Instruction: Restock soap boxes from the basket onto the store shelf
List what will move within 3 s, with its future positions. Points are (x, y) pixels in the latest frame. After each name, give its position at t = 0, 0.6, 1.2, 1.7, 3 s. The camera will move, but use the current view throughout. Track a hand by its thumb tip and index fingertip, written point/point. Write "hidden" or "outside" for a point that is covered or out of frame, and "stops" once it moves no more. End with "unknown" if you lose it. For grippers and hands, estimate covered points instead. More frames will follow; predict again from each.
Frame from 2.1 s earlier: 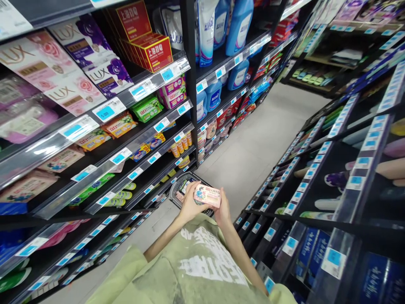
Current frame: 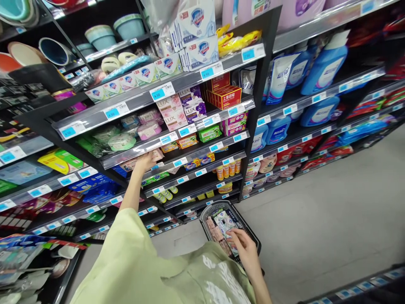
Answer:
left hand: (154, 161)/(153, 149) (153, 159)/(155, 149) (149, 159)/(152, 153) (153, 159)/(150, 153) (159, 150)/(155, 150)

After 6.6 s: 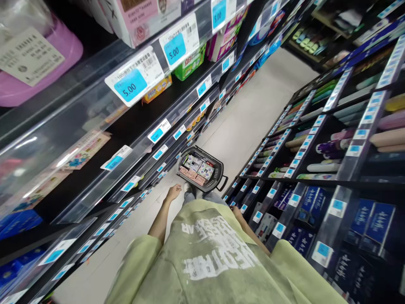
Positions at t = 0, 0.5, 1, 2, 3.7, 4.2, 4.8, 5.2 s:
pink soap box: (199, 180) (199, 180) (199, 180) (199, 180) (211, 174) (214, 209) (199, 235) (190, 240)
left hand: (180, 189)/(181, 187) (173, 215)/(174, 215) (191, 197)/(190, 197) (206, 174)/(205, 176) (214, 177)/(212, 173) (215, 217)/(210, 213) (190, 251)/(181, 241) (185, 257)/(183, 246)

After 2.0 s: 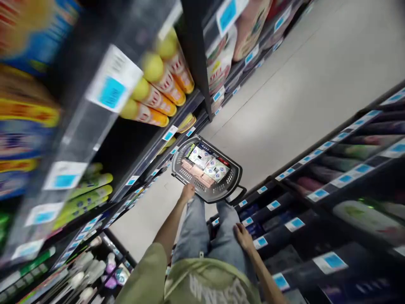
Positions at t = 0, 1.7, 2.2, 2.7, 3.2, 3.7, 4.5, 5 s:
pink soap box: (196, 172) (194, 204) (181, 265) (151, 293) (134, 298) outside outside outside
left hand: (199, 189)/(197, 191) (185, 227)/(183, 219) outside/(151, 302) outside outside outside outside outside
right hand: (235, 222)/(233, 222) (206, 233)/(215, 210) (180, 287)/(178, 270) outside outside outside outside outside

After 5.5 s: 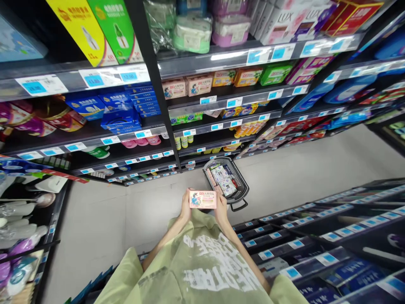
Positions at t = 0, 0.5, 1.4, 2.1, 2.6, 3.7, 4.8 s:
right hand: (217, 191)/(212, 200) (215, 188)/(213, 185) (217, 197)/(213, 184) (198, 209)/(210, 187) (197, 207)/(210, 183) stops

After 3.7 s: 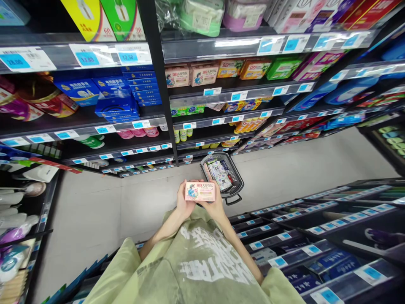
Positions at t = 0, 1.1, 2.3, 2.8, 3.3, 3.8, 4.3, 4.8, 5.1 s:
pink soap box: (200, 192) (197, 190) (204, 188) (208, 196) (209, 194) (206, 194) (206, 193) (204, 193) (202, 195)
left hand: (188, 180)/(197, 182) (185, 180)/(195, 181) (203, 186)/(200, 177) (212, 205)/(207, 188) (200, 207)/(198, 181) (198, 205)/(198, 182) (198, 205)/(197, 183) (199, 204)/(196, 184) (197, 206)/(193, 185)
right hand: (197, 200)/(209, 180) (195, 199)/(208, 179) (205, 195)/(201, 184) (208, 202)/(208, 184) (204, 203)/(216, 182) (201, 202)/(214, 182) (201, 202)/(213, 182) stops

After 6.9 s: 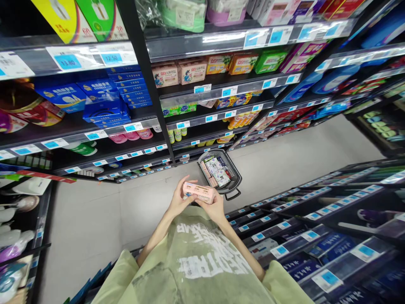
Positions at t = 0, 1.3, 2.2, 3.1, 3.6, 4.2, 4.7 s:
pink soap box: (199, 192) (190, 193) (189, 202) stops
left hand: (196, 196)/(190, 176) (177, 186)/(196, 181) (174, 190)/(198, 185) (174, 200)/(198, 184) (175, 206)/(199, 186) (175, 209)/(194, 182) (175, 205)/(195, 183)
right hand: (196, 200)/(202, 186) (193, 205)/(186, 201) (192, 211)/(198, 192) (193, 208)/(200, 190) stops

